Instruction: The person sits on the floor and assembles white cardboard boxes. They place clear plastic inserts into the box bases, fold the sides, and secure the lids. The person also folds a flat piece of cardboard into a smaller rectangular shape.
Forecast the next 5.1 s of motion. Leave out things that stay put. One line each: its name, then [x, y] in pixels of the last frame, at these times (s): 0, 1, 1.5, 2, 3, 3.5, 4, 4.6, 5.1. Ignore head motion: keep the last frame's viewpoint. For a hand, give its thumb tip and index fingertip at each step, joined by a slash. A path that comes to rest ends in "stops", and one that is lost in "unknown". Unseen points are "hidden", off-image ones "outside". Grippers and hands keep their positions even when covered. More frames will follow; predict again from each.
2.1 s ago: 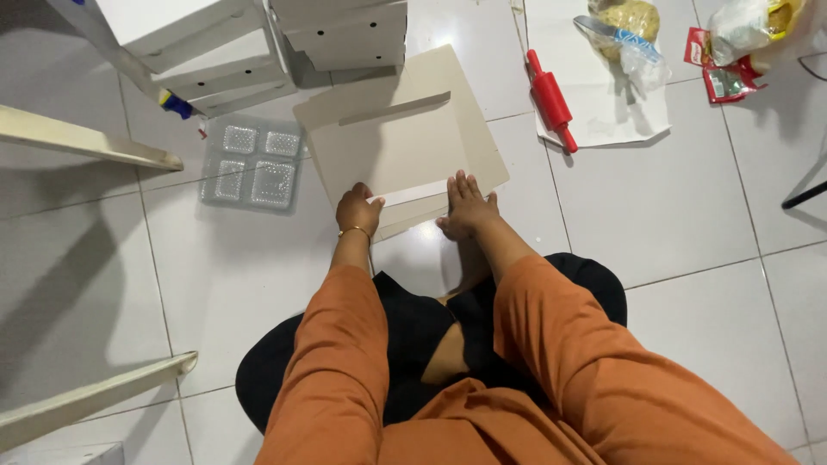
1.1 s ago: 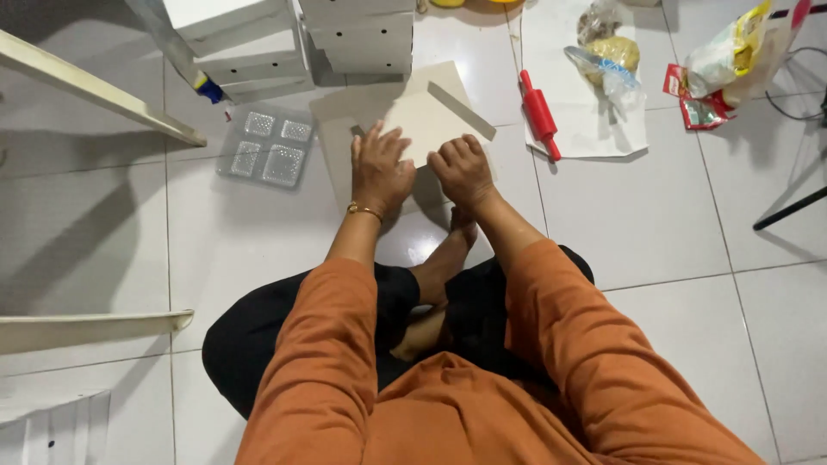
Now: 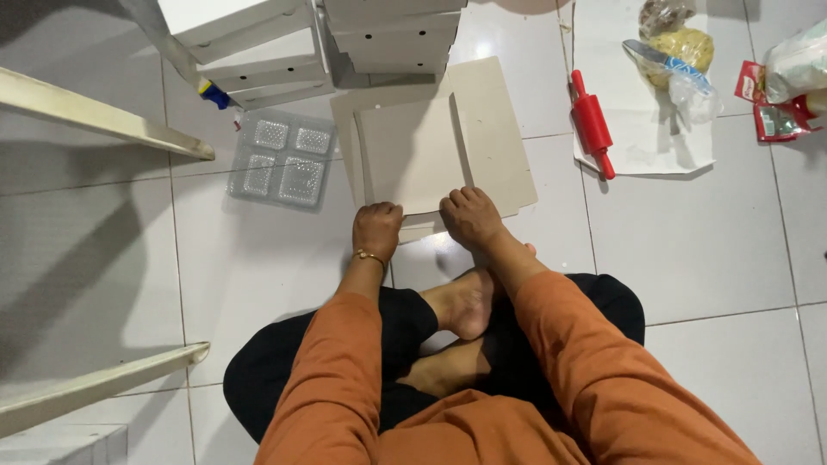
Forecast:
white cardboard box lid blank: [413, 155] [407, 149] [407, 149] [405, 147] [431, 138] [416, 162] [428, 221] [418, 234] [429, 260]
left hand: [400, 216]/[396, 218] [398, 202]/[386, 197] [399, 204]/[384, 199] [398, 204]/[384, 199] [384, 205]/[374, 204] [421, 158]/[402, 141] [406, 229]/[399, 216] [396, 188]/[346, 131] [380, 198]/[359, 157]
right hand: [445, 210]/[449, 209] [434, 196]/[435, 197] [407, 238]/[414, 202] [436, 224]/[448, 192] [494, 168]/[504, 161] [450, 235]/[446, 207] [486, 189]/[491, 196] [436, 190]/[459, 140] [430, 224]/[436, 150]

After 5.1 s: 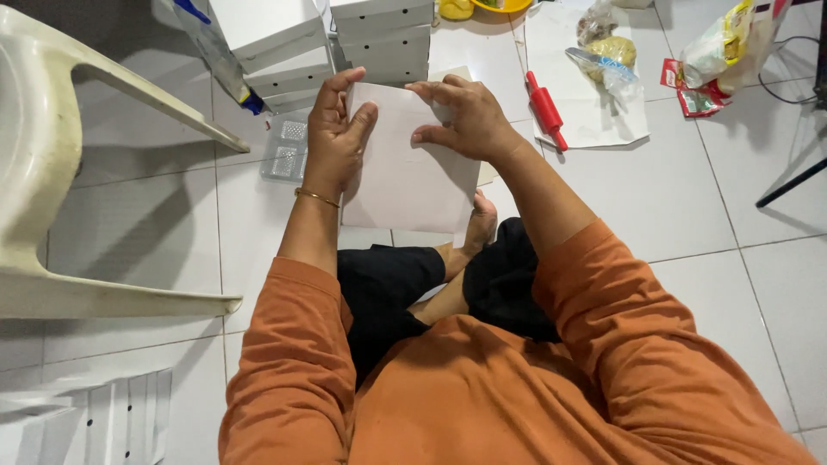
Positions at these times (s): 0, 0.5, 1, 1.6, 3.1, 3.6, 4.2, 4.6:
white cardboard box lid blank: [410, 159] [428, 151] [439, 139] [393, 90] [397, 126] stops
left hand: [373, 103]/[359, 73] [395, 98]/[393, 77] [407, 98]/[423, 79] [373, 98]/[372, 100] [402, 167]/[389, 170] [398, 169]/[391, 175] [397, 170]/[382, 169] [397, 169]/[382, 169]
right hand: [410, 139]/[410, 86] [422, 121]/[428, 76] [438, 112]/[457, 74] [412, 94]/[420, 96] [426, 153]/[436, 155] [416, 161]/[424, 163] [416, 164]/[432, 140] [405, 194]/[409, 170]

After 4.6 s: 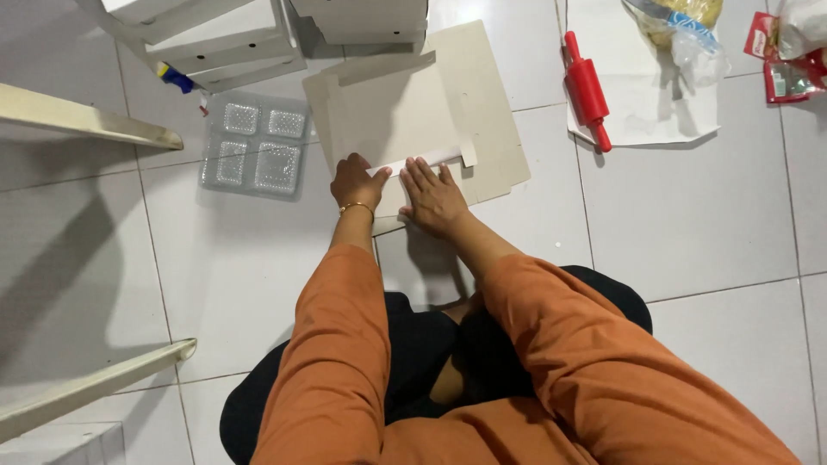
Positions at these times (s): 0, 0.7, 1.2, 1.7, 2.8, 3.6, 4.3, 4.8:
white cardboard box lid blank: [395, 115] [390, 118] [392, 104] [439, 152] [445, 195] [405, 315] [397, 284] [410, 314]
left hand: [387, 170]/[368, 169] [379, 177]/[366, 173] [368, 163]/[364, 169] [378, 184]/[366, 196] [430, 206]/[445, 212] [393, 256]/[382, 229] [228, 220]/[230, 216] [439, 278]/[439, 279]
right hand: [398, 208]/[403, 172] [432, 192]/[445, 157] [452, 153]/[493, 100] [516, 125]/[528, 82] [440, 209]/[461, 182] [413, 276]/[409, 274] [504, 308]/[557, 254] [479, 300]/[477, 319]

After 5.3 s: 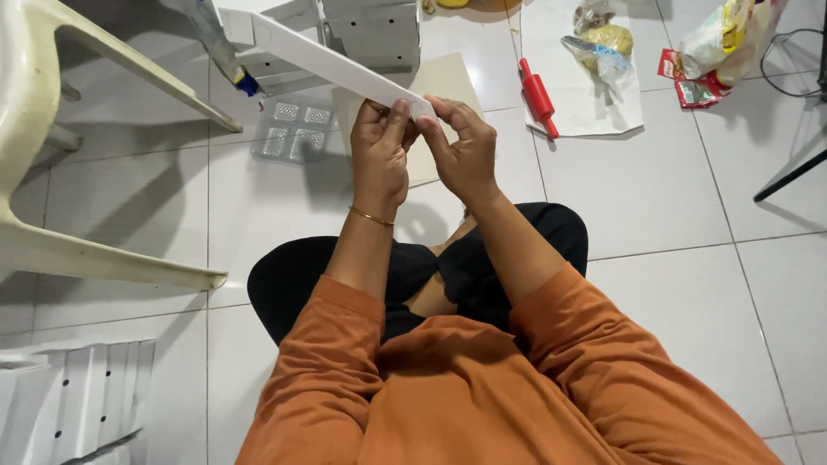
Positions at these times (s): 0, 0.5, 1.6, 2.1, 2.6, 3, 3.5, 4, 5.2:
white cardboard box lid blank: [339, 75] [339, 82] [393, 140] [391, 134] [361, 121] [406, 107] [410, 121] [406, 135] [400, 148]
left hand: [403, 98]/[403, 98] [399, 104]/[398, 95] [396, 116]/[375, 88] [396, 114]/[403, 104] [430, 113]/[414, 97] [364, 120]/[311, 76] [398, 125]/[394, 131] [403, 129]/[400, 135] [393, 128]/[388, 113]
right hand: [422, 118]/[427, 99] [425, 119]/[428, 96] [415, 122]/[405, 109] [412, 103]/[406, 114] [441, 94]/[436, 82] [488, 73]/[482, 67] [404, 114]/[416, 84] [396, 123]/[397, 122] [403, 138]/[402, 136]

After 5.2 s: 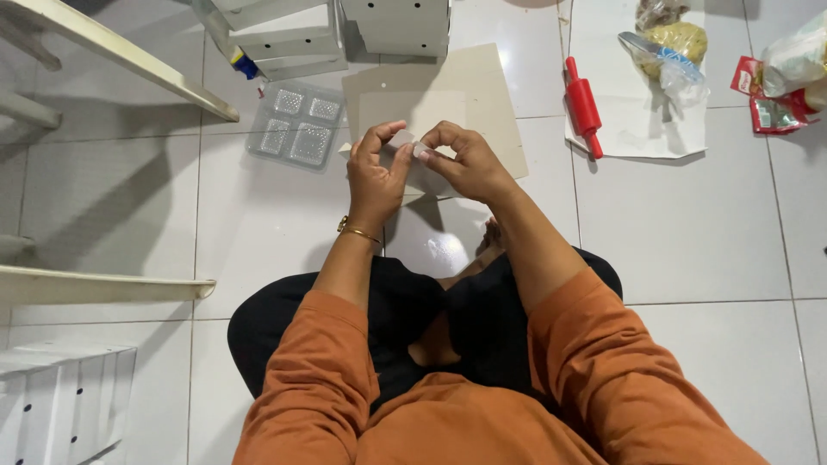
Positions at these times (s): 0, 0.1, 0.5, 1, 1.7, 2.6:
white cardboard box lid blank: [416, 168] [415, 168] [408, 127] [401, 130] [404, 173] [409, 174]
left hand: [410, 144]/[405, 125] [411, 140]/[404, 118] [339, 116]/[325, 92] [346, 126]/[325, 83] [417, 146]/[414, 137] [409, 145]/[415, 151]
right hand: [421, 155]/[419, 152] [419, 150]/[417, 151] [456, 111]/[493, 59] [447, 115]/[445, 113] [421, 132]/[419, 135] [424, 139]/[421, 142]

